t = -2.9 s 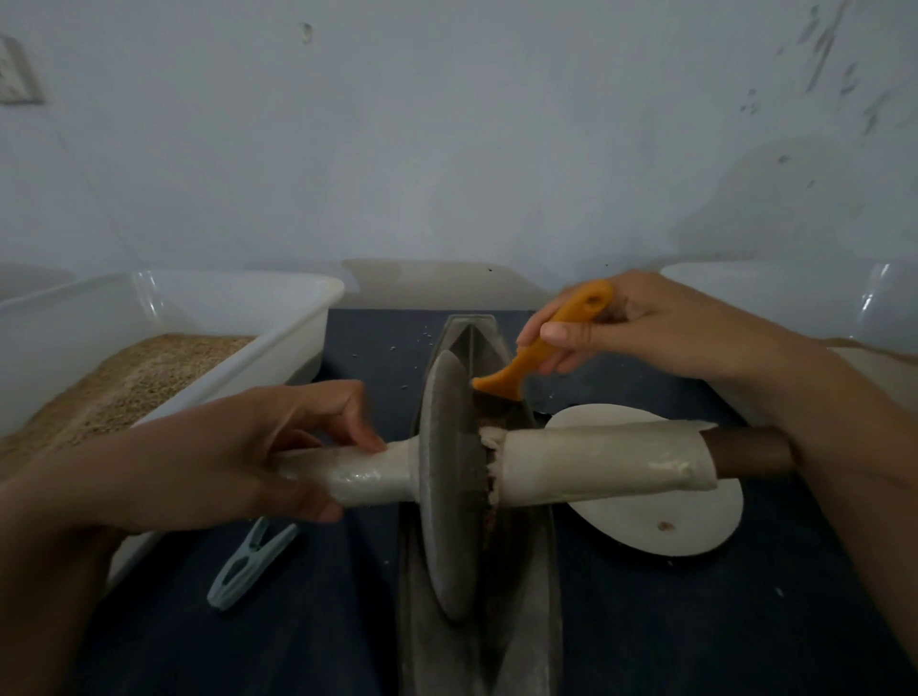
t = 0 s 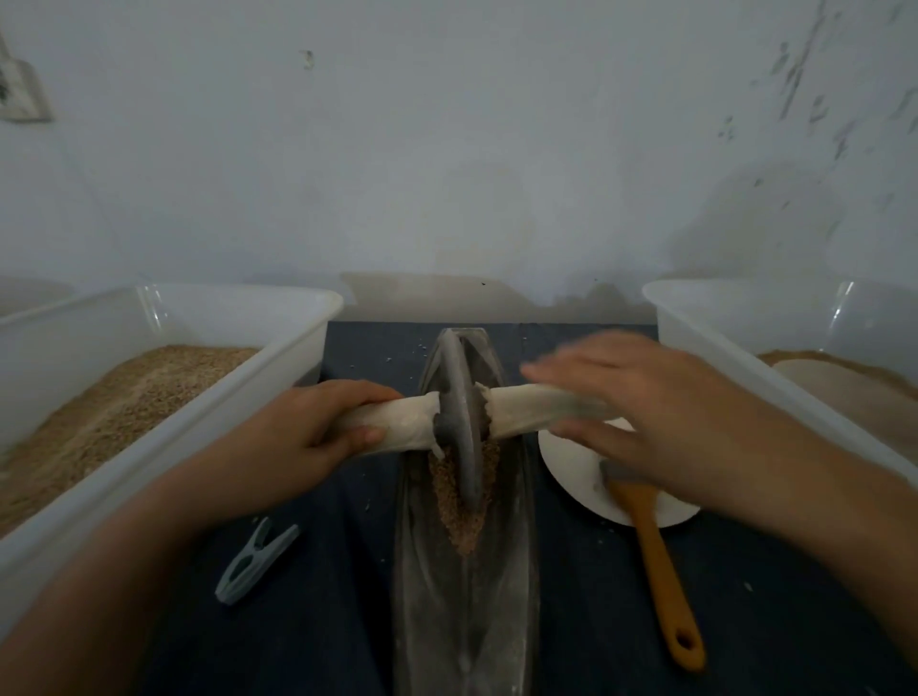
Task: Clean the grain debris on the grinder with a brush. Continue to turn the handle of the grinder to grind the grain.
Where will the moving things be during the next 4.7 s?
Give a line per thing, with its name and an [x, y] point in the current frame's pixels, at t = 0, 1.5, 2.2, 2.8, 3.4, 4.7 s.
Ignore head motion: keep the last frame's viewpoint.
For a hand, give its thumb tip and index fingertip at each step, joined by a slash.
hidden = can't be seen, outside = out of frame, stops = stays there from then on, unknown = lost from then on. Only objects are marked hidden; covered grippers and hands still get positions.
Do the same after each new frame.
metal grinding wheel with white-wrapped handles: [460, 418] [465, 422] [464, 410] [462, 392] [468, 444] [465, 453]
left hand: [384, 428]/[414, 394] [402, 435]/[425, 386] [408, 424]/[428, 374] [404, 410]/[418, 361] [409, 455]/[436, 410] [393, 469]/[432, 425]
right hand: [539, 445]/[506, 379] [518, 428]/[503, 400] [519, 418]/[507, 386] [521, 392]/[502, 337] [527, 455]/[523, 430] [524, 473]/[521, 452]

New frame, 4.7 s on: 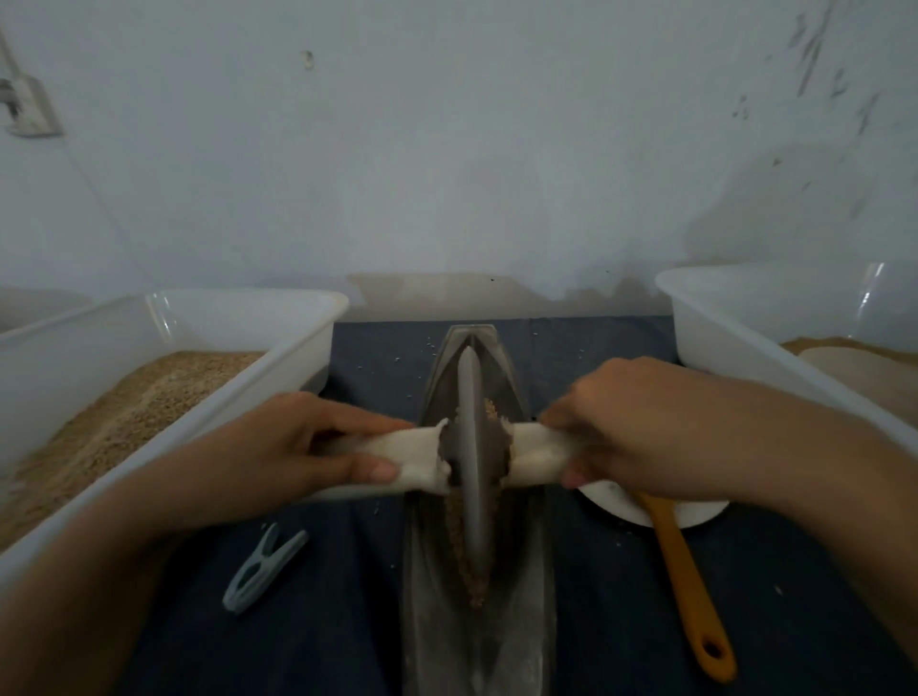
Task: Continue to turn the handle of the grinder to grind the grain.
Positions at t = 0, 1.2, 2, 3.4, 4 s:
metal grinding wheel with white-wrapped handles: [473, 455] [470, 407] [470, 402] [461, 450] [455, 485]
left hand: [398, 474]/[439, 427] [409, 424]/[426, 367] [410, 422]/[427, 367] [392, 470]/[436, 424] [379, 520]/[435, 459]
right hand: [535, 475]/[532, 452] [535, 406]/[505, 367] [529, 401]/[507, 369] [524, 449]/[506, 422] [518, 494]/[484, 449]

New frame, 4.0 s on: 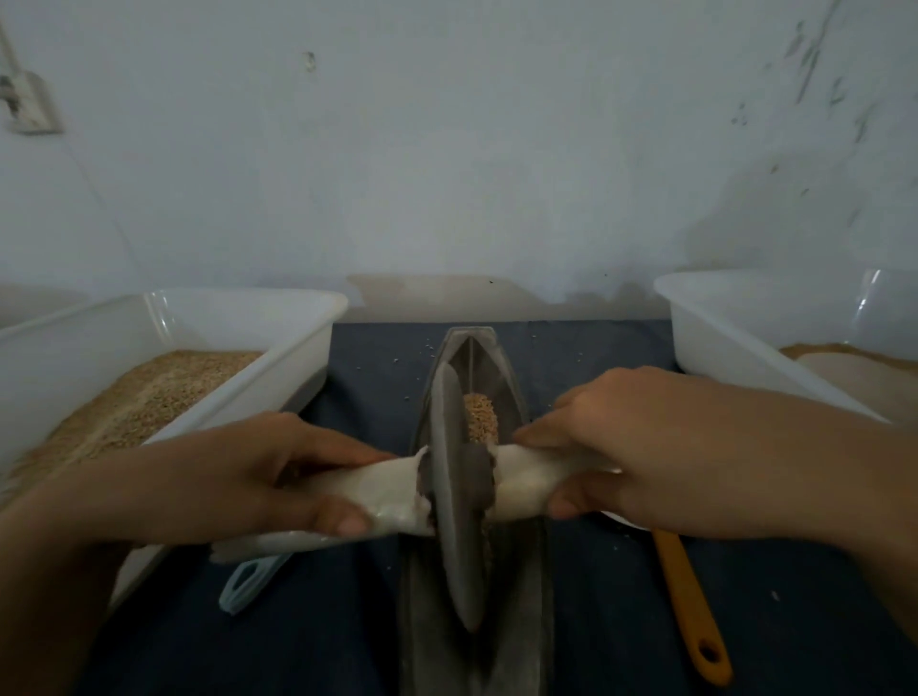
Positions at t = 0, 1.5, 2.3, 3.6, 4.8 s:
metal grinding wheel with white-wrapped handles: [453, 487] [464, 473] [465, 482] [474, 409] [461, 454]
left hand: [376, 521]/[433, 460] [399, 490]/[437, 429] [380, 502]/[434, 436] [411, 426]/[424, 360] [395, 475]/[432, 419]
right hand: [516, 496]/[482, 451] [512, 486]/[496, 444] [516, 499]/[486, 456] [512, 413]/[483, 358] [509, 451]/[464, 402]

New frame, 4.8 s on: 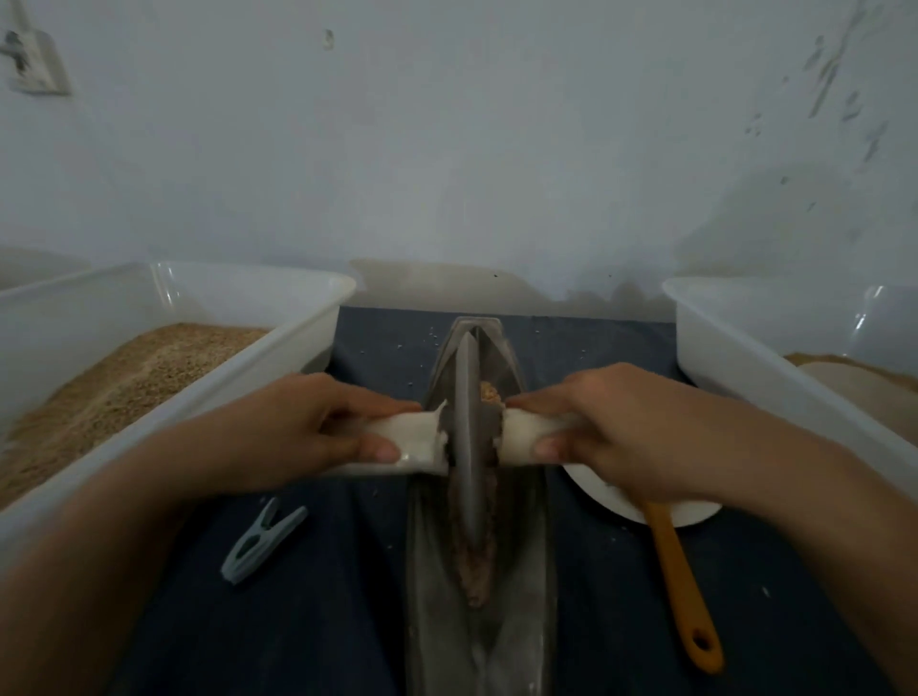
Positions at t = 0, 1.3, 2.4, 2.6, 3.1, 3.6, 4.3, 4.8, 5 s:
metal grinding wheel with white-wrapped handles: [469, 438] [471, 465] [481, 390] [482, 393] [475, 414] [480, 449] [478, 421] [480, 388] [481, 394]
left hand: [405, 454]/[441, 402] [396, 477]/[442, 423] [416, 402]/[432, 342] [418, 408]/[437, 344] [416, 429]/[439, 371] [411, 464]/[450, 408] [410, 439]/[438, 375] [412, 400]/[424, 341] [415, 405]/[433, 343]
right hand: [516, 438]/[474, 388] [521, 473]/[478, 418] [523, 390]/[491, 332] [519, 401]/[492, 338] [521, 415]/[481, 361] [529, 457]/[478, 397] [519, 429]/[481, 366] [525, 390]/[494, 333] [519, 400]/[489, 338]

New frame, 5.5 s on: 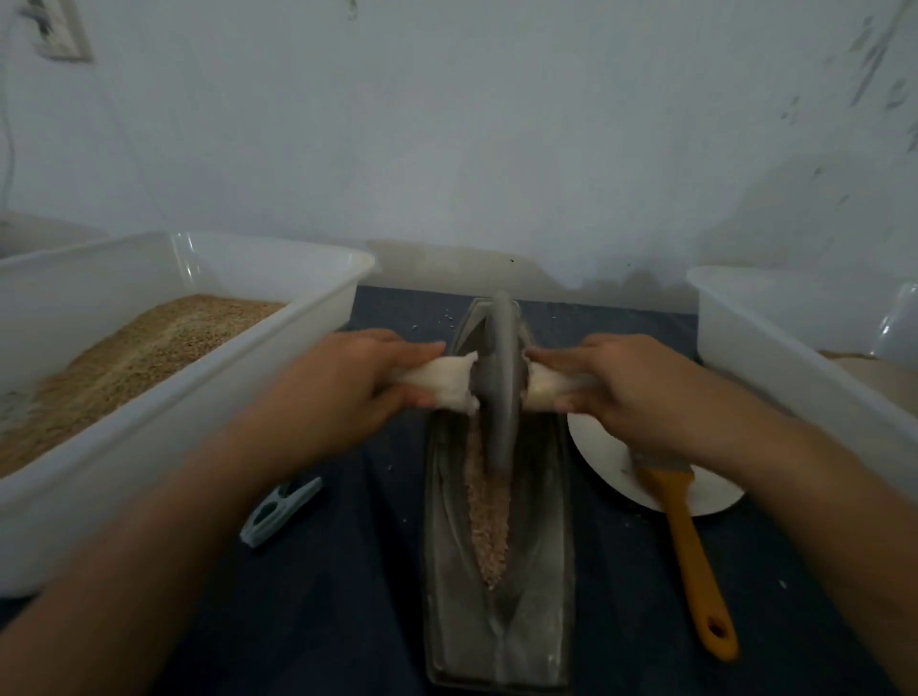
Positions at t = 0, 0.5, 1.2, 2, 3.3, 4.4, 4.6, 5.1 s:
metal grinding wheel with white-wrapped handles: [503, 383] [500, 440] [499, 443] [494, 444] [500, 384] [488, 429] [503, 371] [504, 445]
left hand: [436, 390]/[456, 329] [414, 452]/[468, 409] [413, 458]/[473, 410] [410, 454]/[467, 416] [434, 395]/[455, 337] [413, 444]/[457, 417] [436, 378]/[449, 333] [420, 452]/[476, 409]
right hand: [540, 389]/[506, 329] [552, 464]/[497, 401] [549, 465]/[494, 396] [544, 463]/[487, 388] [535, 395]/[504, 327] [536, 439]/[490, 384] [541, 377]/[513, 321] [552, 465]/[509, 428]

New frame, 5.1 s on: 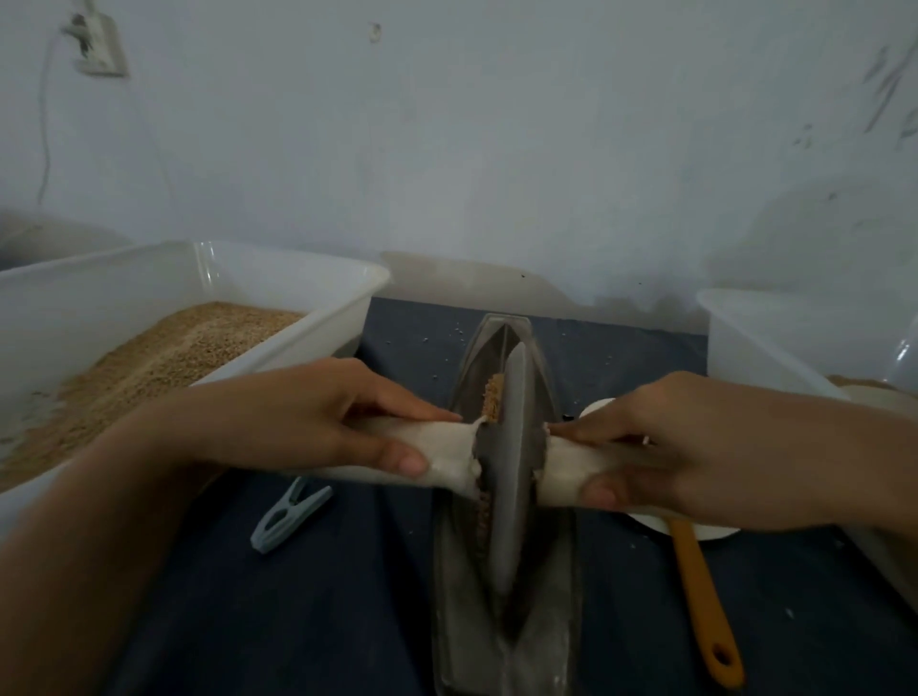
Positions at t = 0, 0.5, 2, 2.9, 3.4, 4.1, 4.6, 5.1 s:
metal grinding wheel with white-wrapped handles: [512, 462] [511, 422] [508, 425] [503, 467] [508, 404] [512, 386] [509, 417] [504, 464]
left hand: [430, 467]/[486, 426] [450, 436]/[481, 371] [445, 436]/[479, 380] [416, 477]/[474, 432] [444, 413]/[470, 357] [442, 399]/[465, 329] [441, 426]/[473, 361] [420, 470]/[471, 419]
right hand: [559, 484]/[517, 445] [545, 432]/[504, 366] [547, 439]/[503, 368] [550, 490]/[492, 406] [543, 412]/[511, 341] [548, 390]/[524, 322] [546, 420]/[506, 359] [551, 483]/[499, 411]

